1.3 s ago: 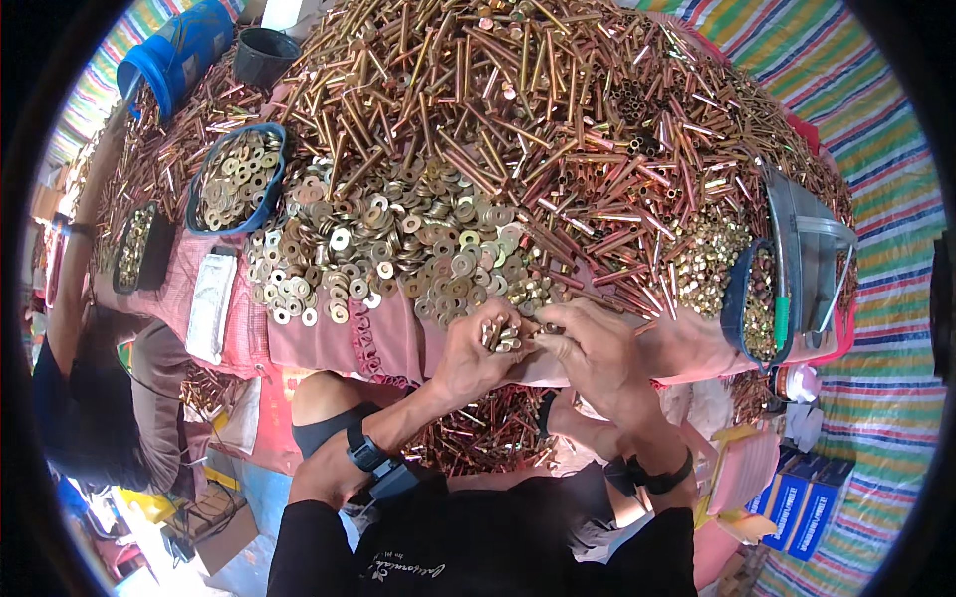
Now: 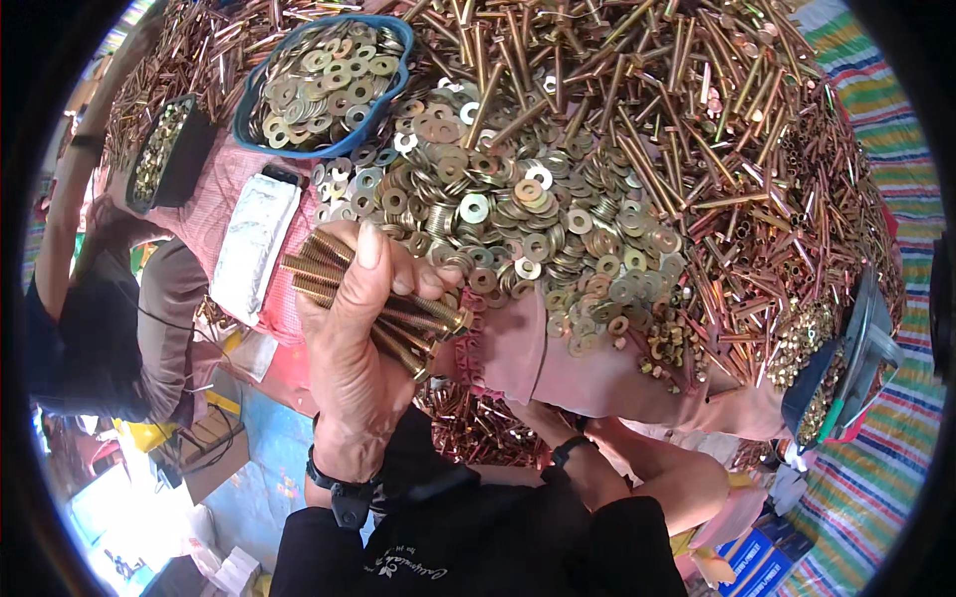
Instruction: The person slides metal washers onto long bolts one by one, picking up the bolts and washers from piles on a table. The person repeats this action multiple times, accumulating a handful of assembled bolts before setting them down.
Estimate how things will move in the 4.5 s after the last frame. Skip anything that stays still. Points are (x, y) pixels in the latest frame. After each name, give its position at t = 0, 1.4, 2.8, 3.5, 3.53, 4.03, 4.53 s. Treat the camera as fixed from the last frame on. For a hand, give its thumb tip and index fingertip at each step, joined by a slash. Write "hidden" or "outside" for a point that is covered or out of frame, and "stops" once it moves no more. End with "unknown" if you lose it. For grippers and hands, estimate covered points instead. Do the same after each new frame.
bunch of long bolts: (373, 303) (584, 349) (566, 407) (564, 385) (564, 380) (568, 377) (572, 372)
flat metal washer: hidden hidden hidden (646, 334) (657, 337) (633, 368) (610, 361)
left hand: (357, 239)/(380, 251) (635, 356)/(615, 341) (570, 417)/(603, 386) (574, 396)/(602, 370) (570, 392)/(601, 364) (583, 388)/(607, 363) (593, 381)/(604, 340)
right hand: (503, 400)/(516, 400) (654, 423)/(656, 420) (602, 355)/(609, 329) (640, 328)/(642, 323) (653, 331)/(651, 328) (636, 373)/(625, 372) (732, 363)/(739, 354)

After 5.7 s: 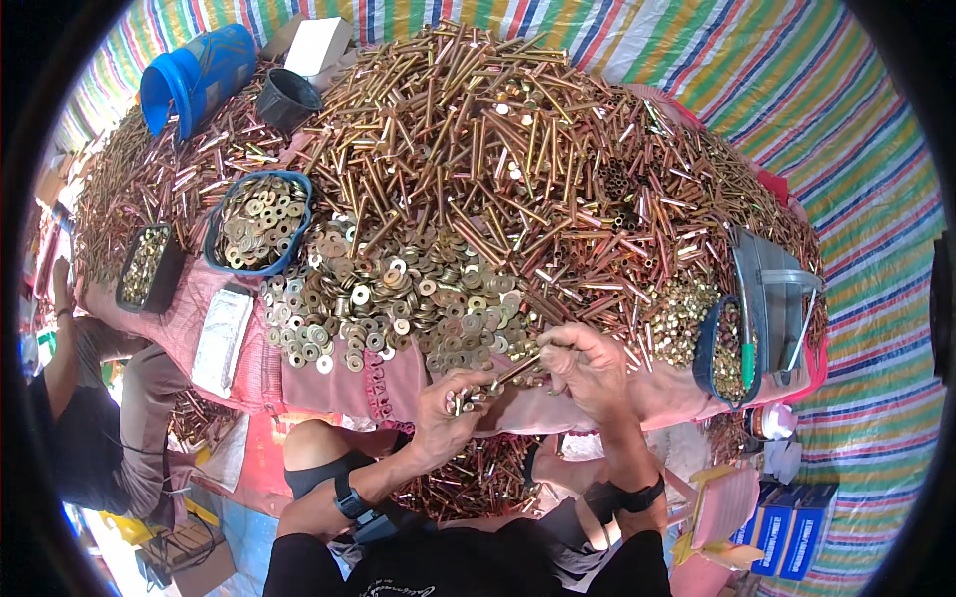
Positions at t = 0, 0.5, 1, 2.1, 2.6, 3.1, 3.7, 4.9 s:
bunch of long bolts: (466, 400) (462, 403) (468, 401) (471, 401) (470, 401) (469, 403) (446, 381) (435, 385)
copper-coloured metal sleeve: (521, 366) (510, 378) (496, 390) (514, 390) (503, 397) (508, 400) hidden hidden
left hand: (478, 407)/(493, 378) (481, 408)/(487, 382) (484, 404)/(491, 386) (490, 405)/(494, 387) (489, 411)/(494, 397) (487, 411)/(492, 398) (475, 382)/(467, 370) (469, 385)/(465, 373)
right hand: (543, 349)/(539, 343) (497, 391)/(497, 368) (529, 362)/(513, 345) (497, 400)/(504, 379) (498, 411)/(502, 390) (495, 413)/(505, 396) (515, 411)/(513, 405) (500, 343)/(503, 329)

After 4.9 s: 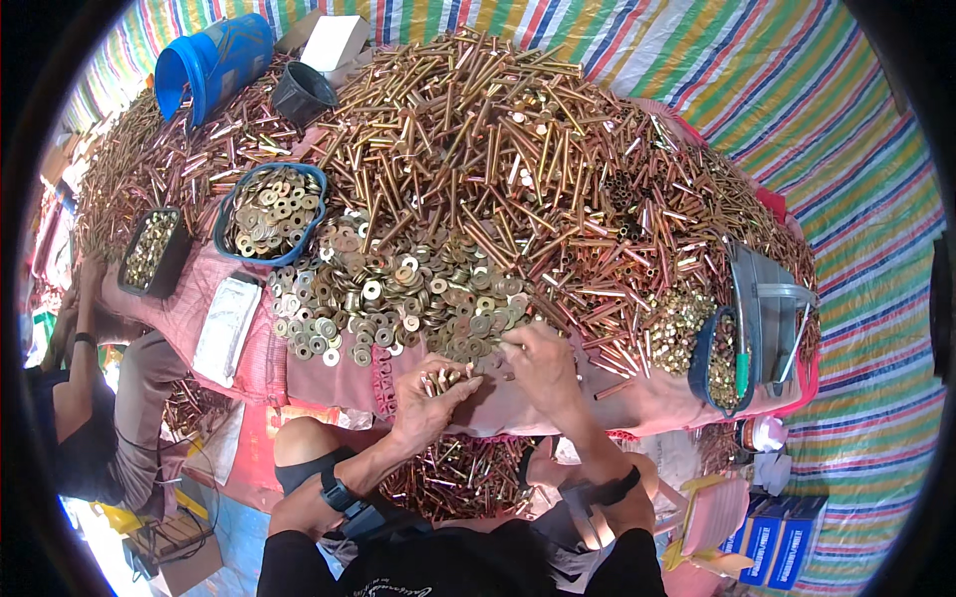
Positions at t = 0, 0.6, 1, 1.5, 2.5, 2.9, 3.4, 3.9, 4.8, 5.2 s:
flat metal washer: (506, 348) (487, 370) (481, 375) (476, 372) (484, 367) (484, 368) (482, 373) hidden hidden hidden
copper-coloured metal sleeve: (612, 390) (612, 390) (612, 390) (612, 390) (609, 383) (533, 356) (496, 357) (465, 372) stops
right hand: (505, 343)/(509, 330) (494, 367)/(492, 363) (501, 362)/(502, 354) (638, 383)/(642, 388) (619, 372)/(616, 375) (538, 353)/(548, 347) (496, 368)/(514, 322) (483, 380)/(482, 362) (511, 358)/(518, 347) (494, 370)/(497, 357)

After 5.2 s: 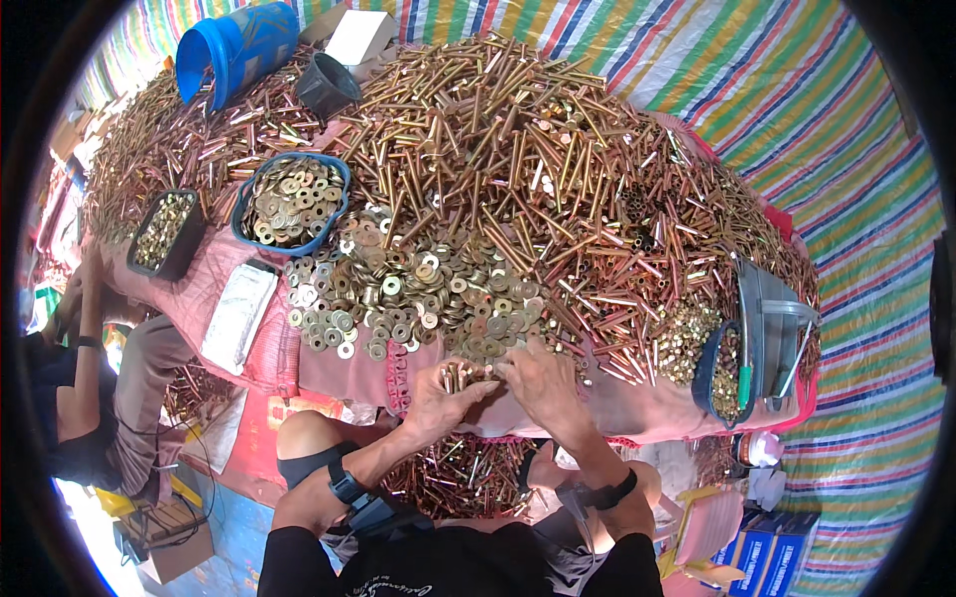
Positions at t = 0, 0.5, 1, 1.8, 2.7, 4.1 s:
copper-coloured metal sleeve: (476, 370) (479, 370) (480, 371) (484, 374) (495, 376) (502, 385)
right hand: (506, 371)/(510, 358) (513, 360)/(503, 355) (512, 364)/(500, 353) (501, 377)/(496, 360) (493, 386)/(502, 367) (487, 397)/(506, 378)

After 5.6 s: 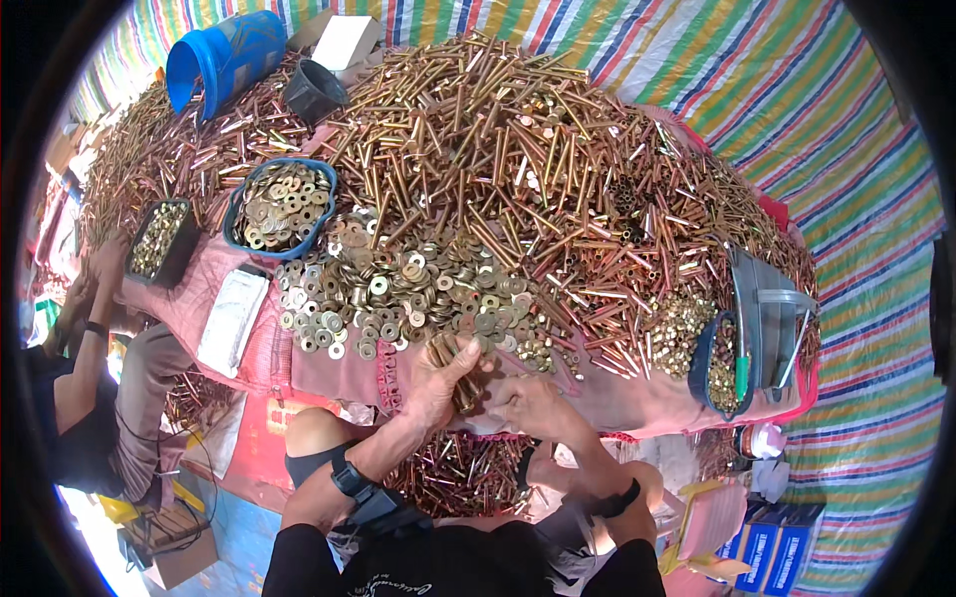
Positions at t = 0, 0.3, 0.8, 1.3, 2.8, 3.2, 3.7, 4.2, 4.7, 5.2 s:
bunch of long bolts: (454, 370) (461, 372) (474, 375) (479, 378) (466, 381) stops
left hand: (474, 344)/(474, 344) (488, 373)/(485, 360) (497, 381)/(503, 355) (509, 384)/(498, 374) (491, 389)/(481, 380) stops
right hand: (491, 411)/(499, 409) (506, 379)/(512, 377) (526, 356)/(525, 356) (523, 361)/(520, 362) (600, 344)/(635, 326) (605, 348)/(631, 327) (624, 347)/(630, 331) (619, 353)/(625, 342) (598, 336)/(606, 327) (607, 329)/(615, 324)

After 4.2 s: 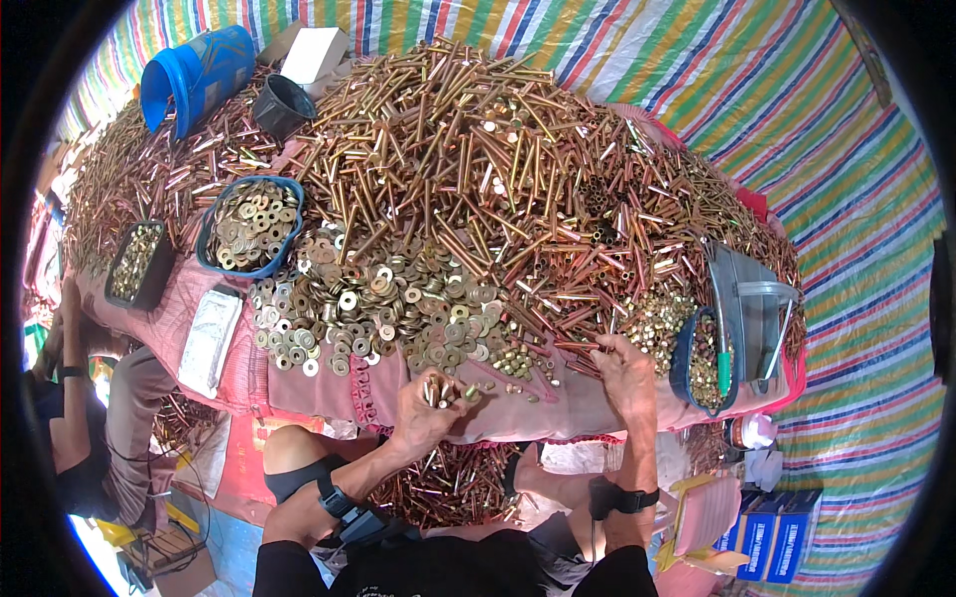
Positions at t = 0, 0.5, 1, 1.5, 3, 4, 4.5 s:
copper-coloured metal sleeve: (580, 346) (580, 340) (571, 338) (536, 354) (500, 378) (488, 383) (488, 383)
left hand: (465, 400)/(457, 393) (466, 400)/(459, 390) (467, 399)/(461, 391) (468, 399)/(461, 393) (472, 403)/(463, 392) (459, 387)/(449, 385) (455, 383)/(443, 383)
right hand: (596, 356)/(601, 344) (573, 340)/(581, 330) (582, 332)/(590, 327) (565, 341)/(568, 332) (494, 376)/(507, 359) (489, 380)/(503, 361) (480, 387)/(492, 371)

